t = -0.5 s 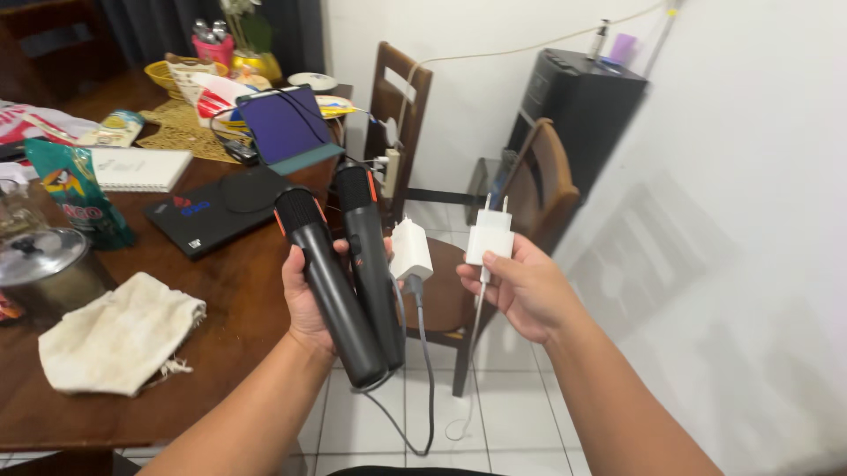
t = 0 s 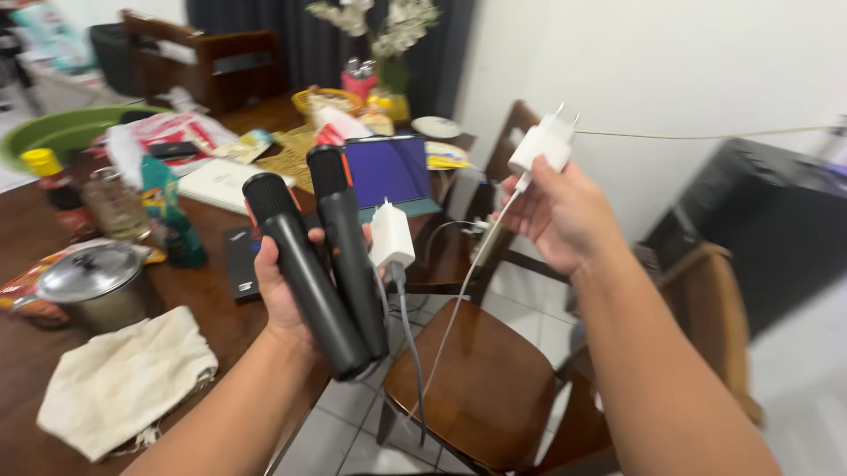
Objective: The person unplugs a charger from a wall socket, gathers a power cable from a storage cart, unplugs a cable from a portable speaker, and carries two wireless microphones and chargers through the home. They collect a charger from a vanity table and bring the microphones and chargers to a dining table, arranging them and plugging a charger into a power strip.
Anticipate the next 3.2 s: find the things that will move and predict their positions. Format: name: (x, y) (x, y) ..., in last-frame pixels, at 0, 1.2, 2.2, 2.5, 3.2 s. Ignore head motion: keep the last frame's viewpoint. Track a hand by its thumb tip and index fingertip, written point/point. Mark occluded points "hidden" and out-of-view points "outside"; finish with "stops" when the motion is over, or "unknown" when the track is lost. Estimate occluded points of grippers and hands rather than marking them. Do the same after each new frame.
black wireless microphone with orange accents: (307, 275) (281, 232) (275, 234) (258, 250) (260, 268)
black wireless microphone with orange accents: (348, 251) (296, 235) (291, 249) (278, 262) (284, 258)
white charger with gray cable: (390, 237) (311, 230) (304, 228) stops
white charger with white cable: (543, 145) (327, 223) (334, 214) stops
left hand: (261, 242)/(315, 241) (261, 214)/(283, 219) (264, 216)/(280, 223) (252, 229)/(265, 240) (267, 246)/(246, 262)
right hand: (538, 160)/(525, 158) (327, 238)/(337, 237) (298, 244)/(294, 235) (275, 251)/(281, 238) (310, 248)/(309, 225)

